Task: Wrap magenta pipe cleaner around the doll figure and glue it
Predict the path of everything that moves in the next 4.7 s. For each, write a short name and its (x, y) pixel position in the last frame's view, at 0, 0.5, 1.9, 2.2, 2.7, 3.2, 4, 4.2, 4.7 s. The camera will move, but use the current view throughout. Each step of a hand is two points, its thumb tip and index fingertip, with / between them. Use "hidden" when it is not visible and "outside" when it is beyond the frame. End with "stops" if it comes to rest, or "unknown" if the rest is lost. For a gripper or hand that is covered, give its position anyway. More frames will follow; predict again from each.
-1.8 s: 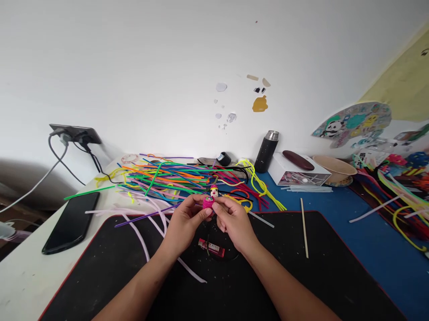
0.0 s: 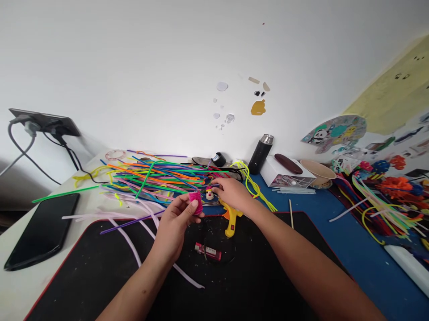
magenta pipe-cleaner-wrapped doll body: (196, 202) (196, 201) (198, 203) (198, 203) (211, 215) (217, 218) stops
small doll head with magenta and yellow hat: (210, 193) (209, 193) (207, 199) (208, 198) (222, 199) (223, 208) stops
left hand: (200, 200)/(195, 199) (201, 200)/(196, 200) (203, 201)/(199, 201) (204, 202)/(200, 202) (217, 216)/(212, 212) (223, 223)/(218, 217) (220, 222)/(218, 217) stops
right hand: (213, 188)/(210, 185) (209, 191)/(210, 189) (207, 197)/(209, 195) (208, 196)/(209, 192) (227, 194)/(228, 194) (228, 204)/(228, 203) (228, 205)/(223, 199) stops

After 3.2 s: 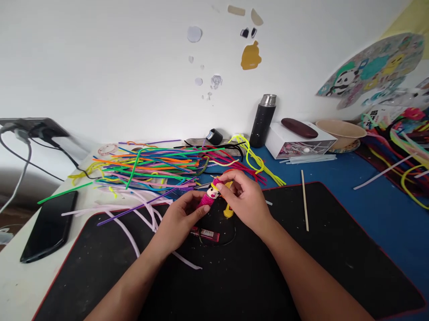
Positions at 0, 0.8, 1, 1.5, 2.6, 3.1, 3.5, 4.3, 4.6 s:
small doll head with magenta and yellow hat: (214, 189) (213, 189) (214, 189) (214, 188) (213, 191) (213, 191) (214, 190) (217, 174) (206, 178)
right hand: (219, 185)/(219, 184) (218, 185)/(214, 180) (218, 184)/(216, 180) (219, 185)/(216, 180) (218, 185)/(215, 180) (218, 185)/(215, 181) (218, 185)/(215, 180) (220, 168)/(218, 168) (207, 173)/(205, 173)

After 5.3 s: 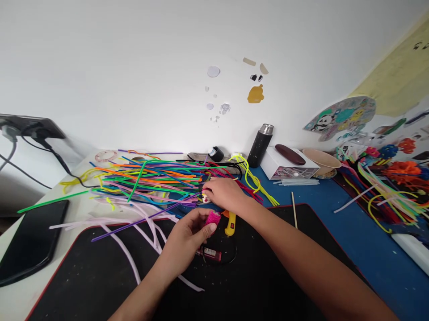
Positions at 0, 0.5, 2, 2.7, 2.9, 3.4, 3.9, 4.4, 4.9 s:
magenta pipe-cleaner-wrapped doll body: (212, 219) (207, 213) (237, 244) (194, 203) stops
yellow hot glue gun: (231, 222) (229, 213) (255, 214) (247, 197) (247, 204) (248, 205) (242, 208) stops
left hand: (219, 223)/(216, 219) (214, 217)/(211, 212) (241, 249)/(244, 237) (199, 206)/(194, 197) (202, 208)/(198, 200) (199, 206)/(194, 198) (199, 208)/(197, 199) stops
right hand: (204, 190)/(205, 194) (225, 201)/(231, 214) (238, 218)/(233, 229) (235, 202)/(222, 204) (236, 208)/(224, 217) (235, 210)/(228, 226) (230, 215)/(235, 239) (228, 216)/(234, 239) (231, 215)/(239, 242)

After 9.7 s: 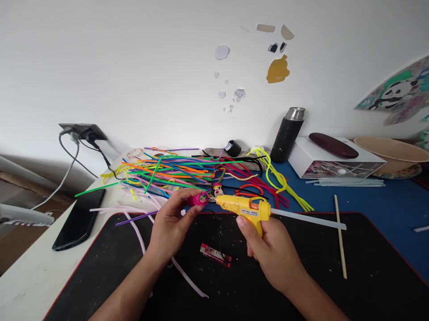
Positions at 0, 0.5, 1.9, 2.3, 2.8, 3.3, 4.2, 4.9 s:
right hand: (238, 215)/(250, 246) (236, 219)/(249, 251) (237, 218)/(249, 248) (237, 218)/(249, 249) (238, 217)/(250, 248) (237, 216)/(249, 248) (235, 218)/(248, 248) (237, 218)/(238, 237)

